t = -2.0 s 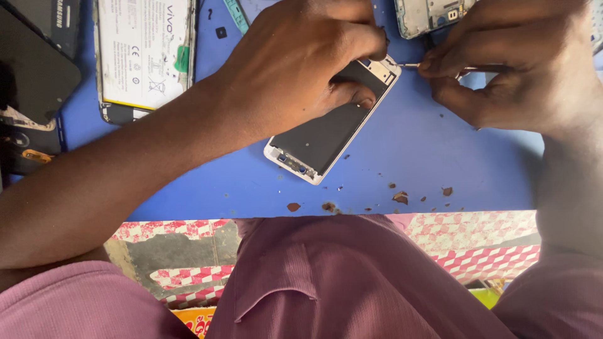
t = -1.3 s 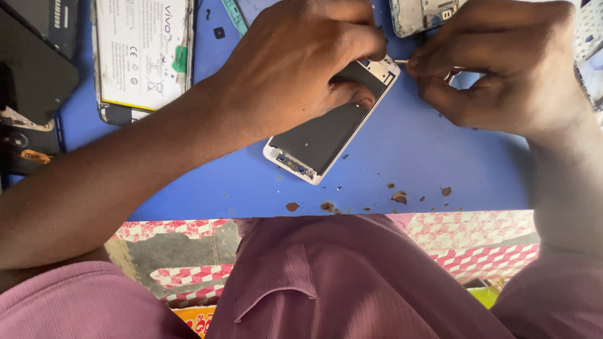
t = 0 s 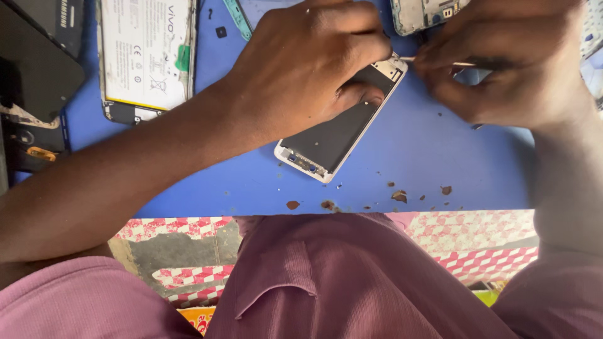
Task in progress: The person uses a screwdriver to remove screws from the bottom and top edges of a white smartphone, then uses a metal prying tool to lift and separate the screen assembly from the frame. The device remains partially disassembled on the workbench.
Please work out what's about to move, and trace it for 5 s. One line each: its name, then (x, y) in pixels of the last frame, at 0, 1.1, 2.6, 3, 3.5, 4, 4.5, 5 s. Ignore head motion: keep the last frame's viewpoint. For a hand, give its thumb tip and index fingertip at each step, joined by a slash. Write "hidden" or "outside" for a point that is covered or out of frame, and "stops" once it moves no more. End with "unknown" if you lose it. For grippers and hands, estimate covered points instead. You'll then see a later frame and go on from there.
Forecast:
thin metal prying tool: (456, 64) (474, 48) (455, 64) (451, 68) (450, 65) (442, 63) (449, 64) (444, 63)
left hand: (380, 104)/(379, 60) (381, 62)/(385, 49) (371, 65)/(360, 48) (370, 61)/(365, 52) (367, 59)/(360, 49) (367, 56)/(367, 47) (370, 61)/(363, 49) (366, 59)/(364, 51)
right hand: (430, 67)/(443, 62) (461, 60)/(465, 50) (434, 62)/(427, 55) (428, 61)/(426, 61) (427, 60)/(430, 58) (415, 60)/(422, 65) (426, 60)/(427, 60) (425, 59)/(422, 60)

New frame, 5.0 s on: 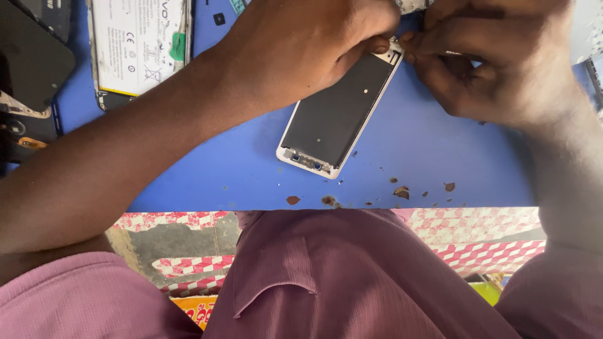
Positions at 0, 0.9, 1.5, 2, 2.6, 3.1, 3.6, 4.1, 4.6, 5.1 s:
thin metal prying tool: (454, 53) (470, 41) (469, 42) (467, 39) (473, 38) (477, 35) (453, 55) (458, 66) (455, 70) (456, 62)
left hand: (372, 48)/(369, 39) (370, 39)/(399, 13) (361, 49)/(389, 33) (371, 56)/(381, 37) (370, 58)/(378, 53) (383, 46)/(389, 28) (379, 45)/(394, 14) (365, 53)/(357, 39) stops
right hand: (433, 49)/(431, 50) (453, 54)/(457, 43) (457, 53)/(463, 42) (459, 51)/(467, 41) (457, 48)/(465, 39) (456, 43)/(452, 36) (439, 60)/(438, 48) (426, 63)/(426, 57) (428, 58)/(426, 65) (429, 58)/(429, 61)

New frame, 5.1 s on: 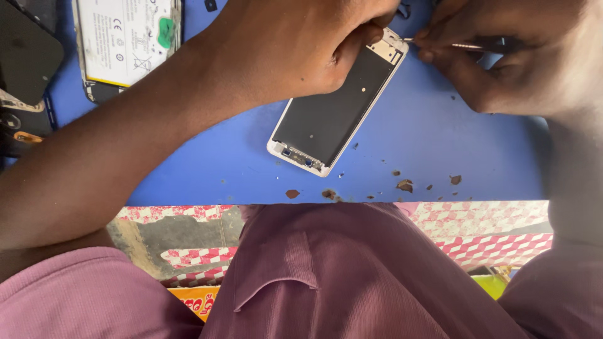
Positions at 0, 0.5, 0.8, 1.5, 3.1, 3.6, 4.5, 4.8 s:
thin metal prying tool: (464, 46) (465, 49) (461, 47) (461, 49) (457, 45) (448, 25) (448, 9) (447, 13)
left hand: (370, 28)/(361, 24) (371, 30)/(358, 26) (370, 30)/(364, 23) (372, 32)/(366, 20) (366, 32)/(367, 22) (376, 48)/(376, 33) (367, 39)/(394, 31) (368, 47)/(395, 31)
right hand: (436, 42)/(436, 45) (433, 40)/(435, 49) (436, 44)/(436, 50) (439, 43)/(431, 50) (441, 45)/(433, 47) (456, 30)/(453, 21) (466, 22)/(459, 18) (466, 24)/(457, 21)

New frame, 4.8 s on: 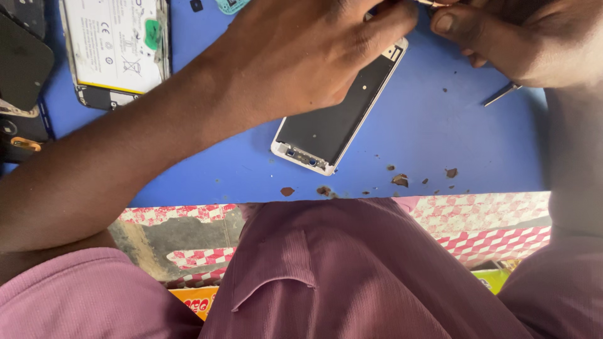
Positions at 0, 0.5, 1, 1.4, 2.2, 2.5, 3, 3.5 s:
left hand: (356, 41)/(382, 24) (354, 46)/(381, 27) (344, 46)/(375, 33) (357, 48)/(379, 37) (358, 44)/(390, 25) (343, 40)/(380, 30) (356, 44)/(368, 37) (341, 43)/(376, 28)
right hand: (455, 15)/(446, 12) (450, 14)/(446, 14) (453, 16)/(448, 14) (451, 15)/(444, 16) (449, 15)/(446, 21) (452, 15)/(446, 23) (450, 17)/(444, 29) (457, 15)/(451, 23)

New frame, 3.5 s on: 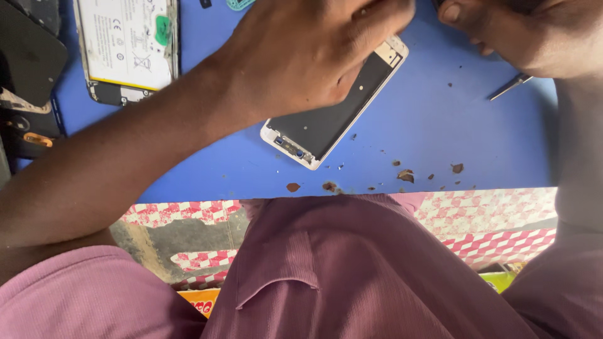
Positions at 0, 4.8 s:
left hand: (347, 37)/(382, 20) (349, 16)/(358, 6)
right hand: (463, 9)/(457, 16) (441, 21)/(427, 32)

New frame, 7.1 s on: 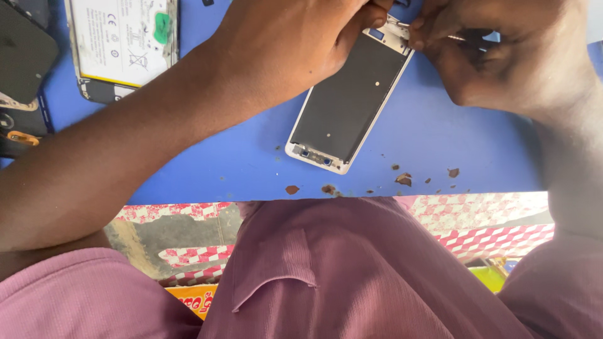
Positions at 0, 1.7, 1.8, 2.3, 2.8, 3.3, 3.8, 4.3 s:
thin metal prying tool: (457, 38) (475, 34) (467, 42) stops
right hand: (447, 35)/(433, 45) (460, 35)/(462, 37) (447, 44)/(450, 42) (445, 43)/(438, 44) (451, 54)/(439, 48) (448, 52)/(441, 51) (443, 48)/(442, 53) (442, 50)/(439, 51)

